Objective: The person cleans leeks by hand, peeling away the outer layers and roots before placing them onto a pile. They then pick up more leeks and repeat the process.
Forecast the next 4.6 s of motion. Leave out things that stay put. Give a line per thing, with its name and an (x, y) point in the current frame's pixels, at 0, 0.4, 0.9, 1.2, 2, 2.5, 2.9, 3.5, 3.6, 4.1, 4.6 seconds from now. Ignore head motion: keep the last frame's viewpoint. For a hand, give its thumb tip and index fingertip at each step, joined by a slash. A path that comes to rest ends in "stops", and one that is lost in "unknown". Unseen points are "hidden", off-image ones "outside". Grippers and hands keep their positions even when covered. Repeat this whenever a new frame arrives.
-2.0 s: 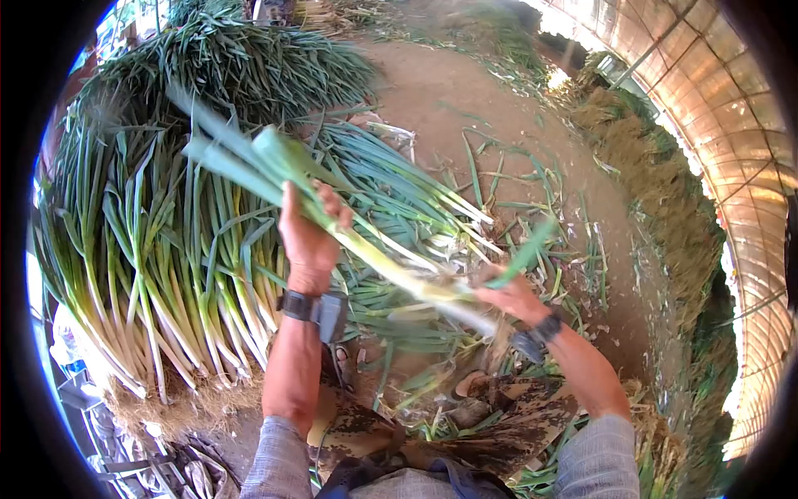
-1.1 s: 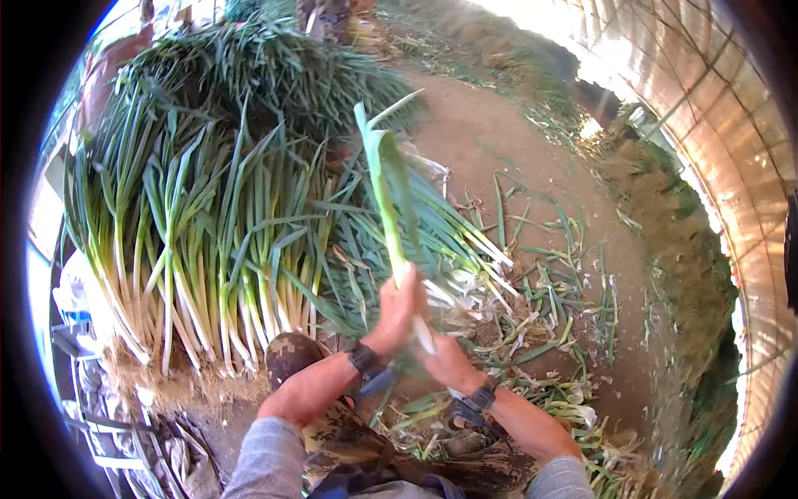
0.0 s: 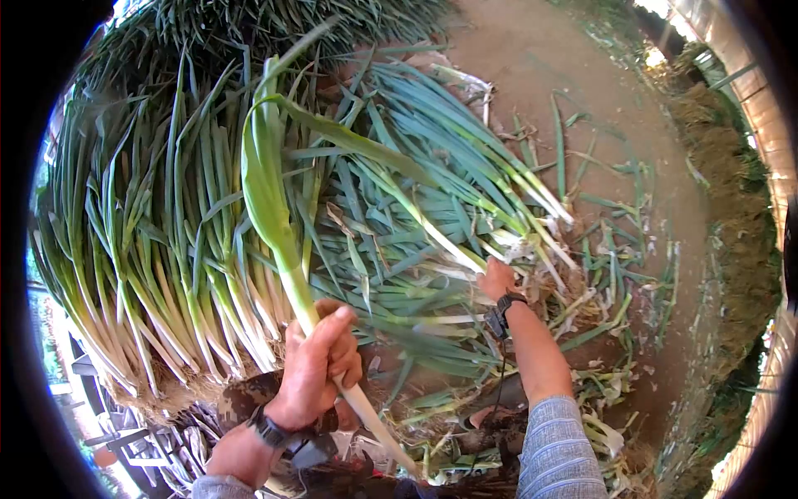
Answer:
thick leek: (297, 287) (348, 288) (381, 324) (374, 311) (403, 343) (390, 325) (398, 322) (412, 354) (426, 395) (490, 435) (482, 418)
slender leek: (421, 220) (421, 232) (577, 346) (730, 305) (368, 376) (366, 386) (372, 385) (406, 418) (425, 480) outside (505, 483)
left hand: (347, 306)/(348, 315) (388, 307)/(386, 313) (416, 348)/(406, 352) (402, 330)/(393, 342) (426, 360)/(430, 366) (401, 327)/(403, 326) (422, 331)/(420, 332) (432, 391)/(433, 376) (445, 442)/(447, 424) outside/(410, 486) outside/(405, 473)
right hand: (478, 271)/(488, 256) (437, 298)/(451, 308) (663, 393)/(671, 382) unknown

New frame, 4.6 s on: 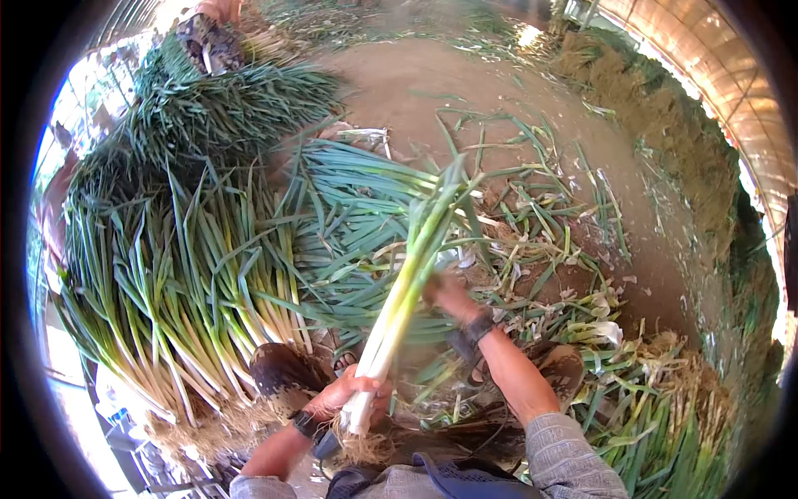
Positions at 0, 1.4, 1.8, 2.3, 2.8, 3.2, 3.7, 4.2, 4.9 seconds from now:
thick leek: (405, 284) (103, 361) (101, 370) (91, 375) (97, 373) (97, 373) hidden hidden hidden
slender leek: (414, 288) (107, 357) (105, 366) (95, 372) (102, 370) (102, 370) hidden hidden hidden
left hand: (378, 383)/(387, 370) (123, 384)/(114, 388) (131, 380)/(104, 386) (109, 411)/(98, 399) (132, 408)/(113, 397) (203, 431)/(231, 402) (427, 446)/(453, 377) (411, 347)/(412, 332) (403, 325)/(402, 311)
right hand: (419, 283)/(414, 279) (323, 328)/(316, 301) (373, 339)/(373, 321) (354, 347)/(357, 331) (388, 341)/(389, 331) (410, 334)/(407, 322) (463, 340)/(463, 335) (448, 257)/(448, 249) (460, 230)/(459, 222)

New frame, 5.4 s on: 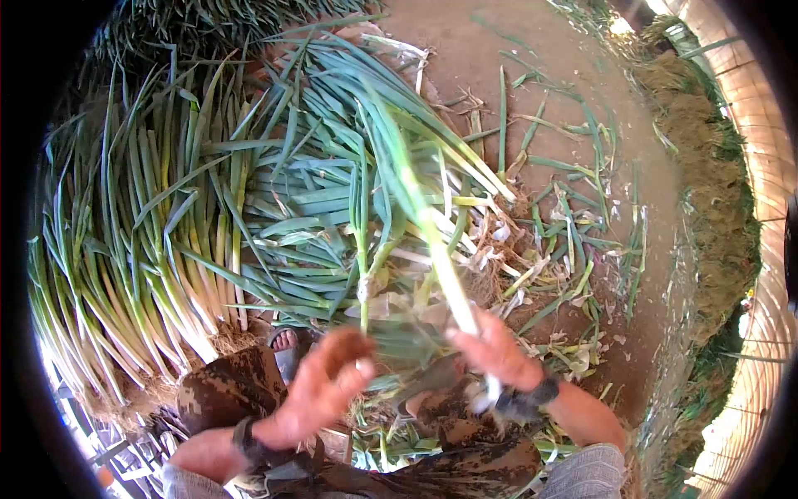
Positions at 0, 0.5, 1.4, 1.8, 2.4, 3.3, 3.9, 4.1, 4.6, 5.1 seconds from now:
leek with curved white stem: (430, 231) (201, 318) (224, 318) (166, 316) (222, 338) (208, 325) (226, 333) (231, 352) (258, 328) (287, 334)
thin yellowish leek: (363, 262) (363, 262) (266, 306) (214, 325) (242, 337) (220, 316) (245, 323) (255, 333) (283, 307) (310, 314)
pair of leeks: hidden hidden hidden hidden (305, 365) (361, 291) (348, 330) (421, 323) (692, 311) (385, 295)
left hand: (374, 368)/(368, 333) (243, 304)/(252, 319) (274, 320)/(278, 315) (179, 297)/(194, 302) (243, 334)/(255, 324) (237, 329)/(244, 331) (257, 332)/(263, 338) (262, 356)/(267, 358) (289, 334)/(286, 348) (312, 342)/(315, 347)
right hand: (453, 331)/(446, 314) (407, 327)/(413, 311) (324, 357)/(317, 332) (570, 362)/(581, 328) (302, 428)/(295, 407) (424, 295)/(421, 289) (409, 362)/(416, 354) (493, 340)/(491, 327) (719, 408)/(738, 387) (390, 373)/(396, 365)

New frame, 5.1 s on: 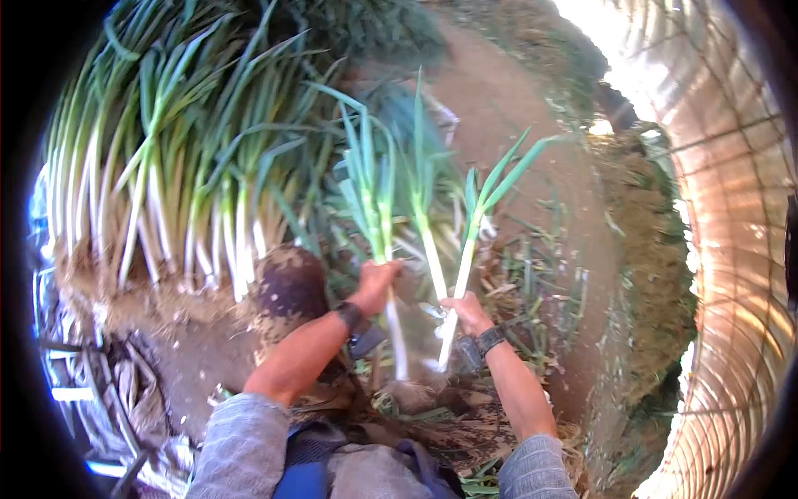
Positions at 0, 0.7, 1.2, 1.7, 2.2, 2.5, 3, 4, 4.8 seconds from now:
leek with curved white stem: (379, 252) (377, 251) (394, 265) (389, 258) (396, 258) (385, 248) (375, 229) (397, 233) (471, 314)
thin yellowish leek: (388, 249) (382, 254) (400, 268) (394, 261) (401, 261) (391, 251) (380, 231) (401, 235) (475, 319)
pair of leeks: (449, 243) (403, 263) (414, 264) (402, 268) (405, 264) (401, 258) (384, 234) (406, 239) (482, 322)
left hand: (400, 259)/(396, 266) (395, 240)/(393, 244) (411, 267)/(411, 266) (408, 246)/(405, 257) (413, 261)/(411, 264) (401, 240)/(404, 248) (385, 207)/(385, 216) (404, 228)/(403, 231) (479, 354)/(467, 352)
right hand: (440, 296)/(440, 296) (424, 333)/(417, 328) (423, 301)/(415, 299) (419, 346)/(420, 328) (433, 289)/(446, 274) (424, 312)/(428, 314) (495, 375)/(513, 347) (422, 357)/(420, 338) (489, 303)/(465, 292)

